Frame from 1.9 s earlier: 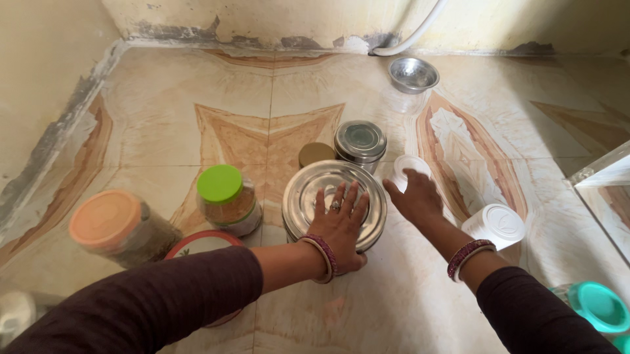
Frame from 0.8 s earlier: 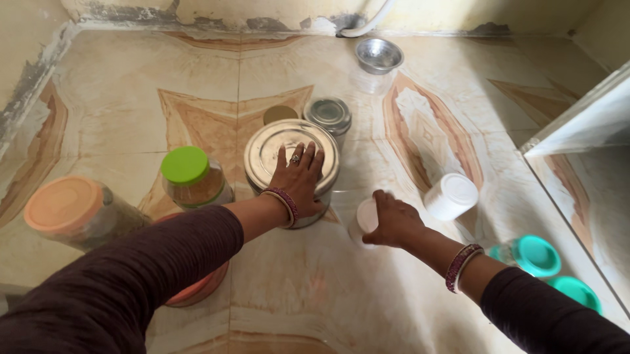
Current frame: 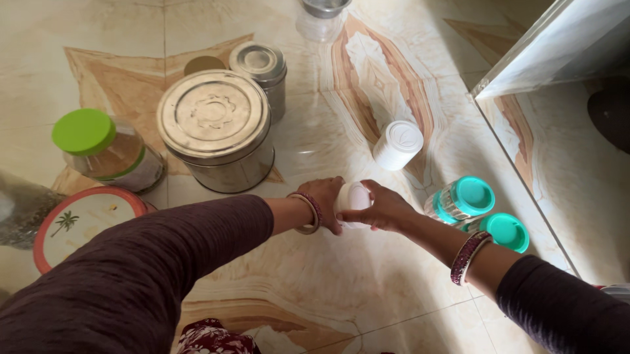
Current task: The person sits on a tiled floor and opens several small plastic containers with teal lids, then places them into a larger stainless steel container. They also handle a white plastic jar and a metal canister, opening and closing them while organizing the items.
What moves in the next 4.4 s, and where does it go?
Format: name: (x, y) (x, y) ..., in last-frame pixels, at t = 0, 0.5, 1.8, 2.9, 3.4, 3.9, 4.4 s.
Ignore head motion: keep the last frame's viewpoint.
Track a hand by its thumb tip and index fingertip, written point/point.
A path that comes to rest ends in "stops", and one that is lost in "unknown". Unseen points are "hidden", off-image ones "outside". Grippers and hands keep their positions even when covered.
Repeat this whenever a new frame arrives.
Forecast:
right hand: (341, 222)/(362, 180) (354, 235)/(352, 177) (375, 230)/(346, 189) (354, 227)/(368, 181) (355, 231)/(345, 183) (375, 218)/(353, 180) (357, 231)/(354, 177)

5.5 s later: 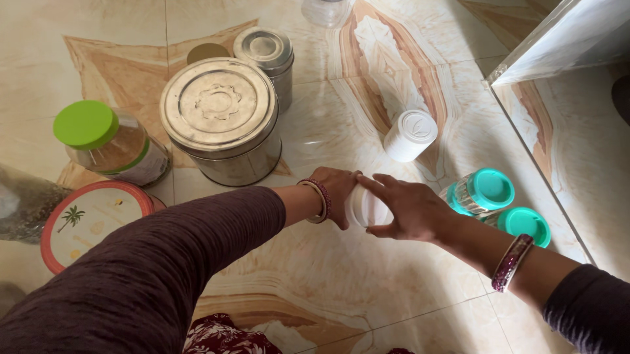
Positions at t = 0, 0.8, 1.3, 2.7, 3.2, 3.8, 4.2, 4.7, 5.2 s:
white plastic jar: (365, 204) (367, 205) (362, 204) (369, 120) (374, 123) (382, 130) stops
white plastic jar: (411, 136) (411, 136) (411, 136) (404, 136) (404, 135) (423, 142) stops
left hand: (341, 228)/(357, 182) (342, 229)/(357, 187) (341, 228)/(360, 187) (365, 143)/(353, 102) (366, 153)/(358, 109) (309, 137)/(318, 100) (267, 150)/(247, 90) (246, 167)/(234, 100) (247, 161)/(235, 91)
right hand: (372, 235)/(360, 173) (369, 205)/(377, 169) (362, 231)/(372, 179) (399, 152)/(408, 114) (403, 154)/(409, 115) (321, 149)/(331, 103) (266, 119)/(294, 97) (247, 124)/(265, 103) (263, 79)/(283, 37)

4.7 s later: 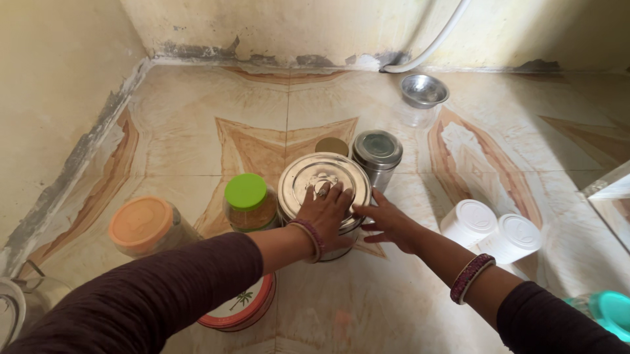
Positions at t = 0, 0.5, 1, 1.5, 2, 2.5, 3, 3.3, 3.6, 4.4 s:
small steel canister: (376, 160) (376, 160) (377, 169) (392, 227) (413, 300) (415, 299) (430, 291) (438, 290) (443, 291) (449, 295)
small steel canister lid: (377, 148) (377, 148) (378, 154) (396, 210) (417, 286) (416, 286) (442, 280) (449, 286) (455, 291) (463, 297)
left hand: (352, 243)/(349, 189) (353, 238)/(348, 182) (357, 226)/(350, 183) (350, 231)/(351, 181) (345, 260)/(343, 195) (375, 313)/(389, 237) (398, 340)/(400, 252) (429, 328)/(423, 242) (437, 332)/(440, 256) (434, 337)/(440, 260)
right hand: (356, 208)/(365, 191) (367, 173)/(385, 143) (361, 173)/(392, 144) (384, 237)/(404, 184) (412, 326)/(410, 241) (401, 323)/(403, 240) (419, 299)/(440, 239) (427, 307)/(453, 248) (439, 322)/(459, 252) (445, 336)/(458, 259)

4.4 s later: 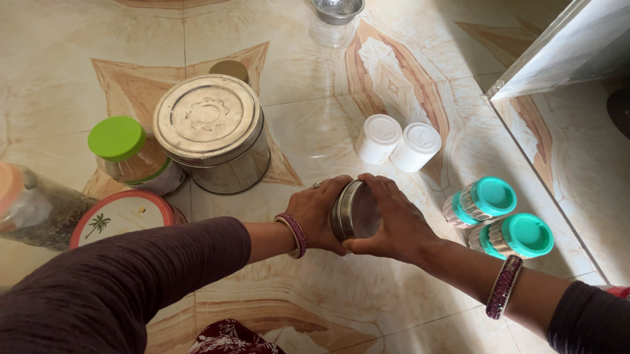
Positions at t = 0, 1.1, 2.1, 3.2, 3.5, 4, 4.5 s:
small steel canister: (348, 210) (321, 203) (318, 215) (318, 215) (318, 215) (312, 212) (308, 206)
small steel canister lid: (360, 209) (386, 196) (397, 205) (381, 195) (337, 193) (325, 193) (320, 194)
left hand: (345, 252)/(349, 178) (312, 239)/(306, 173) (345, 191)/(330, 175) (343, 190)/(340, 181) (302, 183)/(296, 148) (312, 185)/(310, 179) (310, 183)/(305, 174)
right hand: (350, 249)/(364, 174) (387, 178)/(377, 182) (393, 191)/(387, 181) (368, 196)/(382, 157) (337, 230)/(334, 144) (321, 229)/(323, 154) (319, 229)/(313, 153)

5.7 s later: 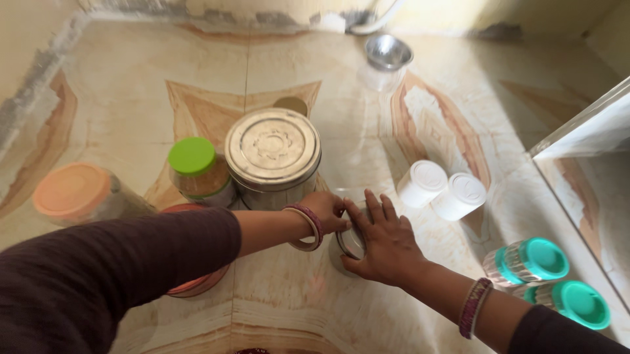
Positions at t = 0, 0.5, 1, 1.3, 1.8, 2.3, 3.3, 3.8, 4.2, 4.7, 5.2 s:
white plastic jar: (422, 184) (422, 184) (422, 184) (422, 184) (422, 184) (423, 181) (405, 182) (405, 182) (405, 182) (414, 180) (415, 185)
white plastic jar: (460, 196) (460, 196) (460, 196) (460, 196) (460, 196) (456, 199) (442, 196) (442, 196) (442, 196) (446, 195) (441, 200)
small steel canister: (351, 246) (359, 255) (349, 216) (349, 191) (349, 160) stops
small steel canister lid: (360, 232) (368, 241) (357, 198) (355, 171) (351, 147) stops
clear jar with teal lid: (528, 263) (528, 263) (528, 263) (528, 263) (528, 263) (528, 263) (517, 245) (559, 234) (567, 243) stops
clear jar with teal lid: (569, 304) (569, 304) (569, 304) (569, 304) (569, 304) (569, 304) (531, 277) (554, 266) (590, 283) stops
left hand: (348, 227)/(340, 217) (319, 232)/(321, 199) (273, 224)/(292, 186) (285, 216)/(303, 178) (358, 224)/(378, 193) (416, 204)/(417, 166) (492, 266)/(485, 230) (533, 249)/(517, 233) (505, 236)/(508, 208) (420, 199)/(421, 149) (419, 204)/(413, 161)
right hand: (346, 262)/(348, 198) (368, 283)/(369, 198) (345, 231)/(362, 165) (339, 200)/(367, 144) (399, 143)/(421, 126) (454, 214)/(462, 179) (530, 289)/(559, 250) (562, 273)/(611, 241) (554, 243)/(609, 196) (459, 203)/(488, 156) (439, 213)/(461, 176)

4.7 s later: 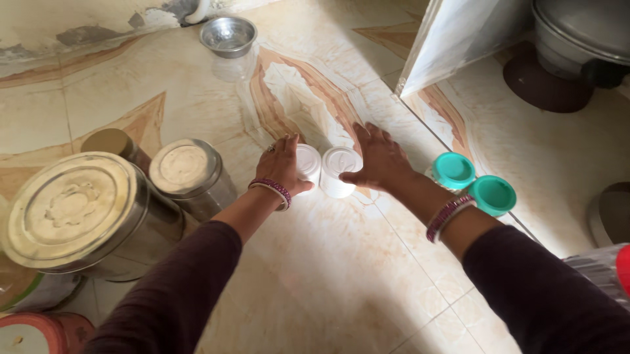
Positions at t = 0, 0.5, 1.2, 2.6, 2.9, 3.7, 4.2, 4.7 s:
white plastic jar: (306, 165) (310, 169) (337, 147) (340, 181) stops
white plastic jar: (340, 171) (341, 176) (377, 161) (389, 171) stops
large steel container: (93, 218) (93, 218) (93, 218) (93, 218) (93, 218) (108, 224) (169, 268) (222, 283)
left hand: (311, 187)/(294, 134) (314, 191)/(296, 147) (347, 163)/(320, 125) (295, 178)/(290, 115) (184, 178)/(159, 99) (88, 214)/(52, 210) (138, 279)/(108, 234) (196, 235)/(179, 253)
right hand: (343, 181)/(357, 121) (336, 194)/(347, 147) (370, 175)/(384, 133) (324, 180)/(321, 130) (234, 194)/(226, 138) (135, 218)/(164, 205) (207, 271)/(238, 233) (257, 272)/(268, 282)

